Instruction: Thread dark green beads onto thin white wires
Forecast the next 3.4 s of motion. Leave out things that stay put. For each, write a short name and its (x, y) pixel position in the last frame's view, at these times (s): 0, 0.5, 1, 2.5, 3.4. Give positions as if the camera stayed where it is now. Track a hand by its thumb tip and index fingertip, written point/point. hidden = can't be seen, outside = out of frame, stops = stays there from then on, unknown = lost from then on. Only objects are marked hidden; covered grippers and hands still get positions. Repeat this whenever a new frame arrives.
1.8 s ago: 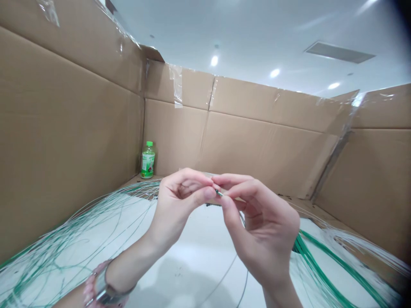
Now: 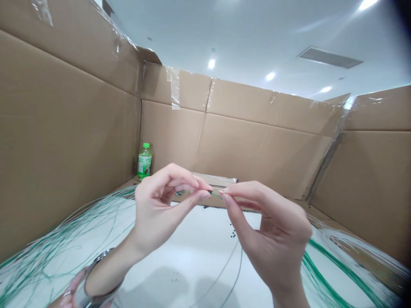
pair of thin white and green wires: (241, 264) (233, 265) (230, 260) (230, 251) (236, 257)
left hand: (205, 194)/(199, 191) (207, 196)/(198, 199) (206, 202)/(204, 204) (203, 191)/(198, 190) (212, 192)/(213, 200)
right hand: (227, 200)/(223, 201) (226, 204)/(222, 208) (230, 203)/(223, 213) (215, 196)/(211, 196) (217, 198)/(210, 202)

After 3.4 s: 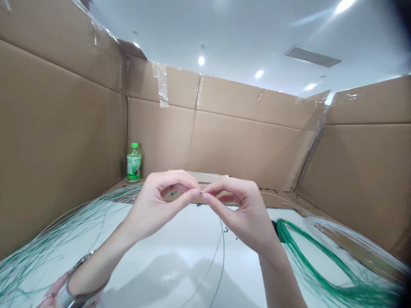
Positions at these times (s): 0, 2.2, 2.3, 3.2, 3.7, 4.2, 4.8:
pair of thin white and green wires: (223, 252) (264, 250) (263, 249) (276, 266) (281, 265) (277, 268) (277, 270)
dark green bead: hidden (224, 177) (224, 177) (233, 183) (235, 186) (231, 181) (235, 185)
right hand: (204, 195)/(198, 199) (238, 183)/(238, 186) (239, 183)/(237, 185) (240, 194)/(239, 192) (244, 197)/(244, 199) (242, 192)/(238, 190) (243, 193)/(239, 197)

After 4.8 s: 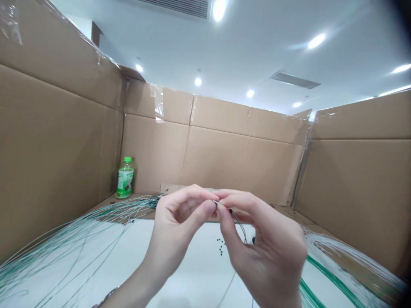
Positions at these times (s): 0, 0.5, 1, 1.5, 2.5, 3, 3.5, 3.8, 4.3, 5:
pair of thin white and green wires: (252, 301) (242, 285) (246, 289) (257, 300) outside outside outside outside outside outside
left hand: (216, 201)/(221, 202) (212, 195)/(215, 197) (214, 197)/(219, 201) (212, 206)/(219, 206) (214, 201)/(217, 199) (216, 200)/(217, 200) (215, 202)/(215, 198) (211, 196)/(212, 201) stops
right hand: (224, 211)/(218, 217) (219, 212)/(214, 210) (222, 211)/(218, 218) (225, 211)/(220, 219) (229, 204)/(222, 214) (225, 205)/(219, 212) (226, 203)/(219, 209) (221, 204)/(217, 202) (224, 207)/(220, 208) (226, 213)/(222, 212)

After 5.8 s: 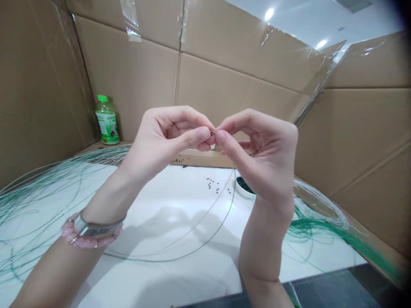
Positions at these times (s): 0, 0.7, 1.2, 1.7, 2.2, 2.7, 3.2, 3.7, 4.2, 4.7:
pair of thin white and green wires: (222, 224) (217, 218) (237, 223) (259, 215) (247, 214) (238, 215) (232, 226) (222, 228) (225, 223) (230, 224)
right hand: (216, 133)/(217, 140) (215, 123)/(217, 134) (250, 115)/(245, 127) (254, 115)/(249, 129) (249, 117)/(248, 127) (226, 128)/(224, 121) (215, 130)/(209, 128) (210, 128)/(210, 128) (212, 129)/(212, 125) (211, 133)/(214, 130)

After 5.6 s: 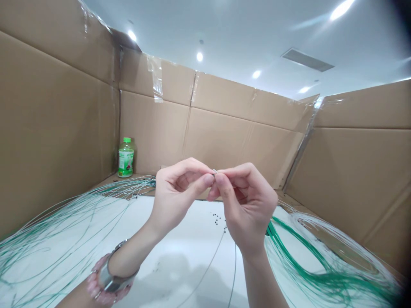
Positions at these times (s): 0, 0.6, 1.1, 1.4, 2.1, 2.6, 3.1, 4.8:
pair of thin white and green wires: (235, 265) (237, 261) (236, 260) (237, 260) (246, 268) (238, 264) (239, 268) (262, 267)
right hand: (216, 179)/(218, 181) (219, 183)/(215, 186) (219, 183)/(216, 186) (221, 182)/(217, 188) (224, 186)/(219, 189) (225, 185)/(221, 192) (224, 188)/(220, 195) (230, 172)/(227, 179)

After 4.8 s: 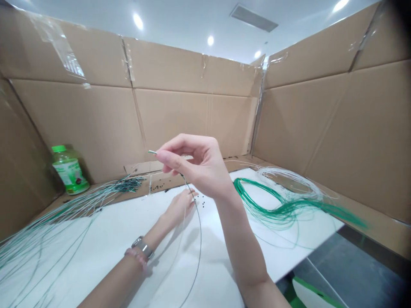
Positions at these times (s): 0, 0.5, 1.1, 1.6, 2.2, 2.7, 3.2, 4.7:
pair of thin white and green wires: (200, 240) (203, 233) (186, 234) (179, 249) (174, 248) (172, 249) (145, 267) (158, 256)
dark green bead: hidden hidden (155, 155) (138, 163) (141, 165) (141, 169) (130, 158) (144, 159)
right hand: (154, 154)/(160, 163) (157, 156)/(160, 162) (161, 155)/(159, 158) (150, 175)/(143, 173) (148, 176)/(137, 175) (147, 176)/(140, 180) (139, 161)/(135, 172) (153, 166)/(143, 165)

